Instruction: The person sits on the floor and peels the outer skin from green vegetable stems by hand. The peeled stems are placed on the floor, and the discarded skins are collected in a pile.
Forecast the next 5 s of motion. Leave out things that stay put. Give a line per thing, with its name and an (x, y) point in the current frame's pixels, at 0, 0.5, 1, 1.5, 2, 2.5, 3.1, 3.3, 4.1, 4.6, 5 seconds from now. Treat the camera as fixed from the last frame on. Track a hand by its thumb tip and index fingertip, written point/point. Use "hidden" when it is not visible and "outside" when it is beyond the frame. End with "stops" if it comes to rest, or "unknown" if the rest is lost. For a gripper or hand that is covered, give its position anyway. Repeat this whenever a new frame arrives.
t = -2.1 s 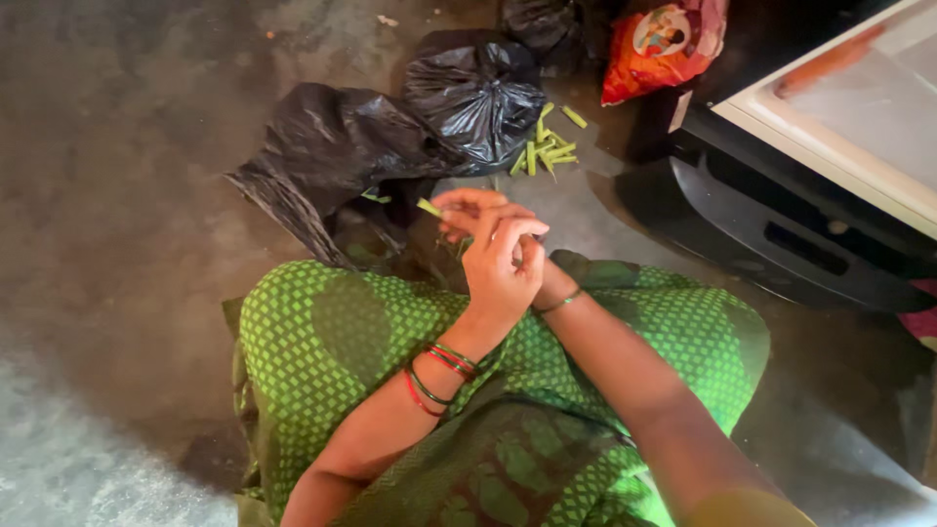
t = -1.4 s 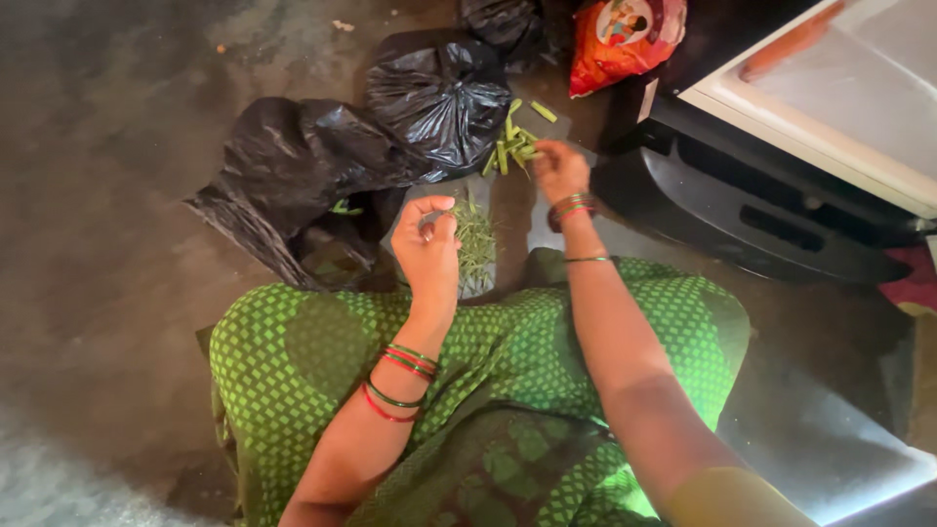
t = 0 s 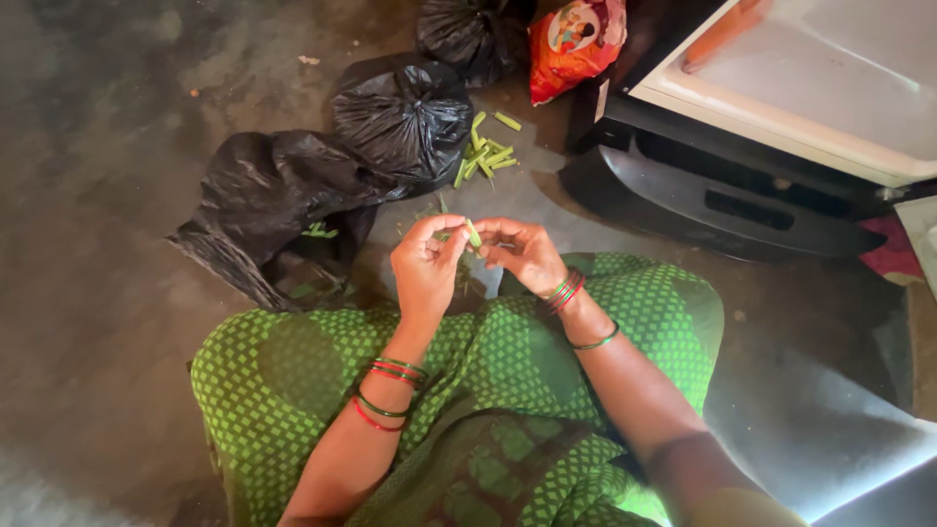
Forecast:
green vegetable stem piece: (471, 233) (480, 238) (482, 243) (501, 217) (486, 228) (482, 239) (497, 225) (508, 211) (486, 233) stops
left hand: (464, 227)/(460, 218) (469, 239)/(463, 236) (474, 240)/(467, 233) (470, 238)/(470, 231) (475, 231)/(468, 222) (472, 239)/(462, 228) (482, 241)/(474, 235) (478, 243)/(469, 236) (477, 238)/(478, 236) stops
right hand: (484, 251)/(472, 228) (490, 251)/(480, 238) (489, 245)/(476, 235) (510, 224)/(499, 207) (490, 247)/(487, 232) (486, 255)/(484, 241) (505, 225)/(489, 217) (515, 214)/(504, 202) (489, 236)/(490, 223) (490, 241)/(487, 228) (484, 242)/(483, 228)

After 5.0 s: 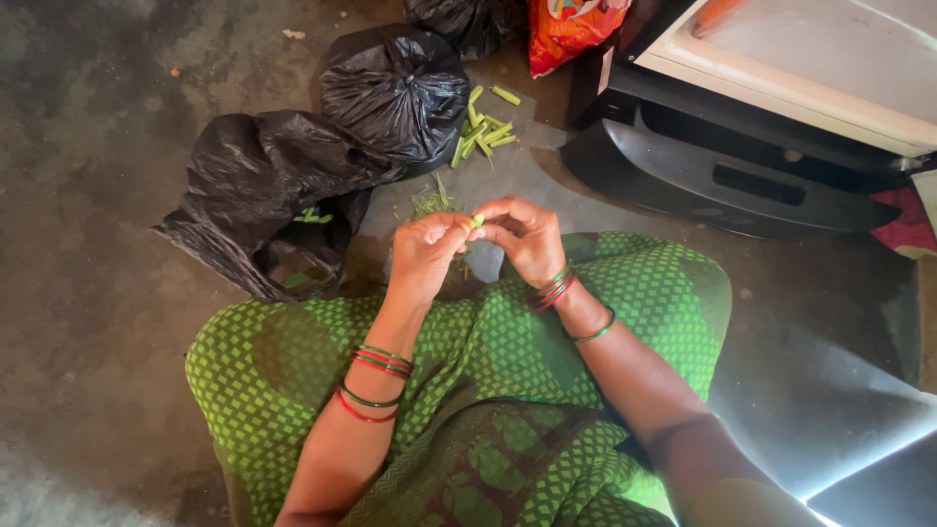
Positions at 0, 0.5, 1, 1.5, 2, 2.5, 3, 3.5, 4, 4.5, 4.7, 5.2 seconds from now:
green vegetable stem piece: (477, 221) (498, 196) (475, 215) (476, 221) (475, 220) (507, 186) (409, 220) hidden hidden hidden hidden hidden
green vegetable stem piece: hidden hidden hidden hidden hidden hidden hidden hidden hidden (466, 161) (464, 171) (468, 216)
left hand: (466, 225)/(471, 226) (451, 214)/(453, 211) (467, 219)/(469, 216) (465, 232)/(467, 228) (464, 223)/(472, 226) (456, 220)/(459, 217) (459, 265)/(445, 262) (453, 264)/(448, 257) (470, 263)/(447, 253) (466, 257)/(445, 248) (454, 233)/(445, 225) (453, 219)/(453, 202)
right hand: (479, 230)/(477, 214) (502, 204)/(501, 188) (474, 227)/(479, 211) (482, 222)/(481, 210) (476, 230)/(470, 217) (517, 186)/(504, 172) (430, 215)/(418, 208) (349, 210)/(320, 189) (507, 141)/(502, 130) (482, 161)/(476, 148) (487, 175)/(477, 161) (477, 229)/(467, 209)

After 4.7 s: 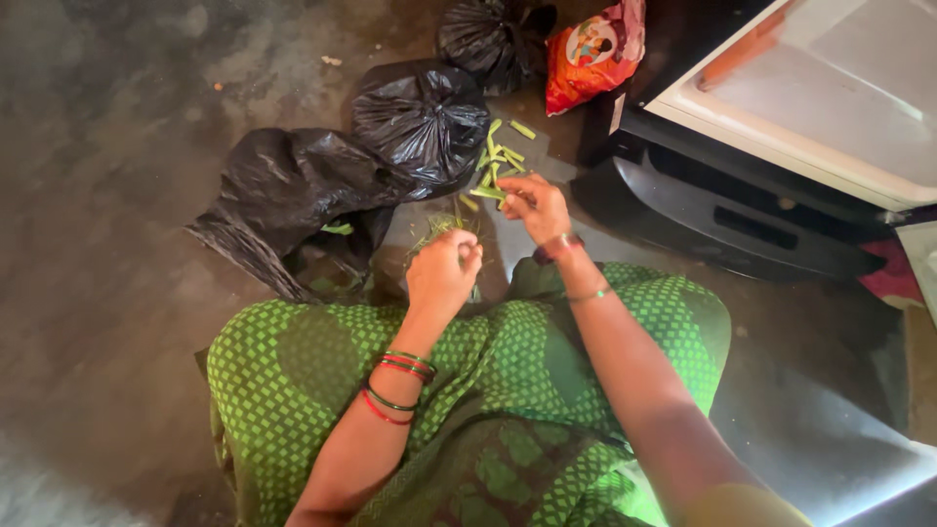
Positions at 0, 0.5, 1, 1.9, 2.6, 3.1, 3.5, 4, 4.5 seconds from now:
green vegetable stem piece: (489, 193) (495, 234) (502, 230) (493, 246) (516, 216) (521, 214) (493, 231) (486, 237) (501, 223)
left hand: (480, 249)/(471, 242) (482, 235)/(482, 220) (490, 241)/(493, 235) (482, 253)/(483, 252) (485, 245)/(487, 245) (487, 243)/(484, 245) (488, 239)/(489, 236) (480, 244)/(480, 243) (481, 242)/(479, 241)
right hand: (511, 199)/(502, 185) (503, 246)/(495, 227) (503, 244)/(500, 222) (501, 252)/(497, 237) (521, 225)/(513, 208) (523, 224)/(517, 205) (497, 243)/(493, 223) (494, 247)/(490, 227) (501, 235)/(496, 218)

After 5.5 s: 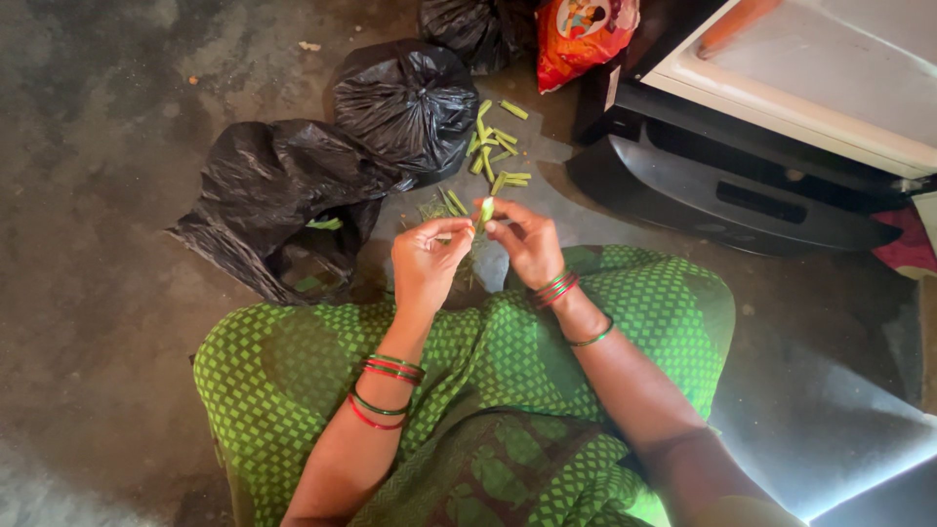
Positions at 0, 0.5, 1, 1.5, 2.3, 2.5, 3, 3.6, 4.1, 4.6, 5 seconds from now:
green vegetable stem piece: (486, 211) (469, 225) (491, 210) (513, 193) (479, 222) (475, 230) (473, 226) (502, 198) (506, 198) (477, 220) (474, 229)
right hand: (488, 225)/(480, 203) (478, 236)/(470, 215) (495, 221)/(489, 201) (514, 201)/(509, 183) (479, 231)/(479, 213) (480, 235)/(478, 220) (480, 239)/(475, 224) (508, 204)/(501, 195) (511, 205)/(506, 194) (478, 231)/(478, 215) (478, 232)/(476, 218)

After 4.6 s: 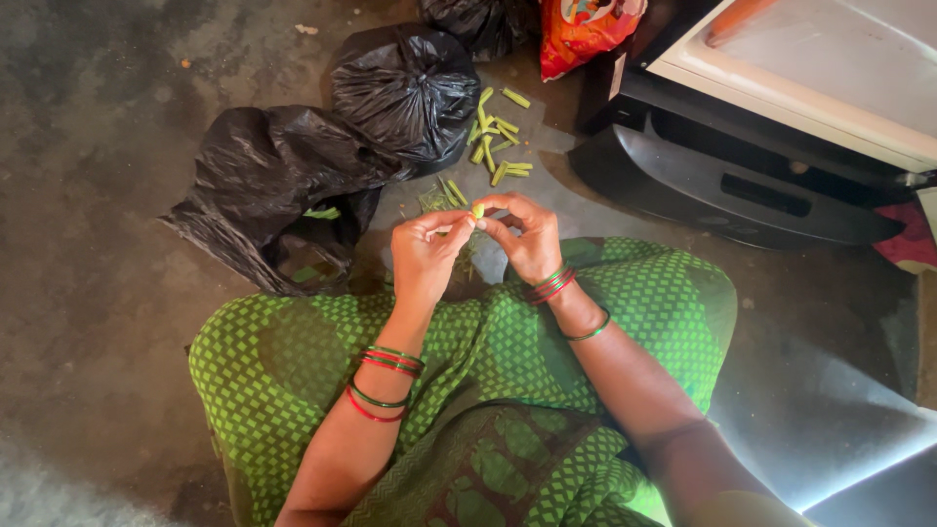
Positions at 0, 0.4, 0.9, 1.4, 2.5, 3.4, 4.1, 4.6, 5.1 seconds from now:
green vegetable stem piece: (477, 212) (474, 221) (489, 202) (528, 175) (473, 210) hidden hidden hidden hidden
green vegetable stem piece: hidden hidden hidden hidden hidden hidden (471, 188) (483, 216) (476, 223)
left hand: (470, 219)/(472, 213) (468, 225)/(470, 224) (468, 224)/(466, 221) (463, 223)/(464, 220) (441, 208)/(435, 193) (385, 195)/(384, 186) (438, 212)/(441, 197) (477, 223)/(479, 218) (471, 227)/(474, 226)
right hand: (478, 223)/(478, 207) (479, 225)/(477, 211) (492, 210)/(490, 196) (536, 177)/(531, 166) (480, 213)/(478, 198) (481, 176)/(479, 174) (481, 203)/(474, 189) (487, 225)/(484, 213) (488, 225)/(479, 212)

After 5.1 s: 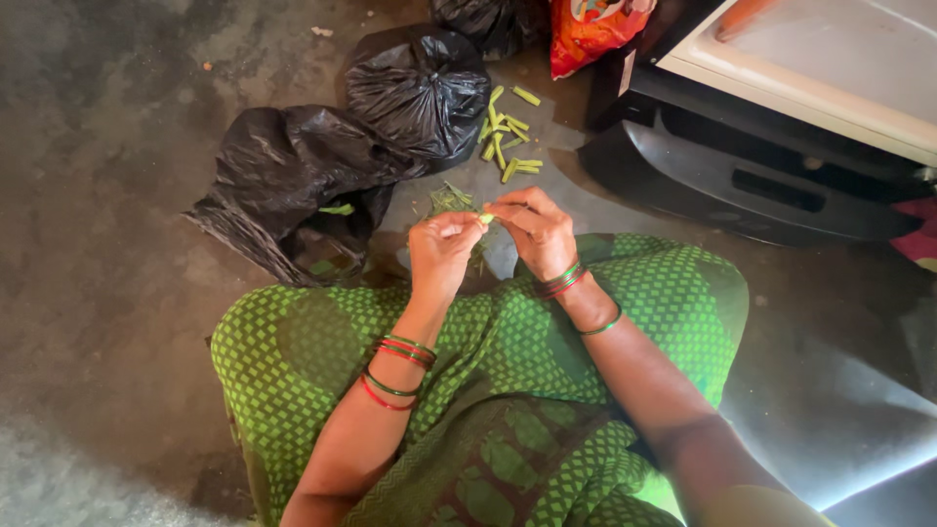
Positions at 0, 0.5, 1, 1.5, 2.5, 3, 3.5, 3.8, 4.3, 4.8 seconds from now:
green vegetable stem piece: (486, 218) (490, 213) (507, 194) (519, 183) (478, 216) (515, 187) (523, 188) (509, 196) (491, 208) (481, 220)
right hand: (498, 220)/(489, 207) (490, 221)/(487, 210) (509, 201)/(502, 188) (526, 187)/(516, 172) (488, 220)/(480, 206) (521, 190)/(515, 175) (530, 186)/(518, 166) (518, 197)/(508, 173) (491, 216)/(486, 200) (488, 224)/(480, 209)

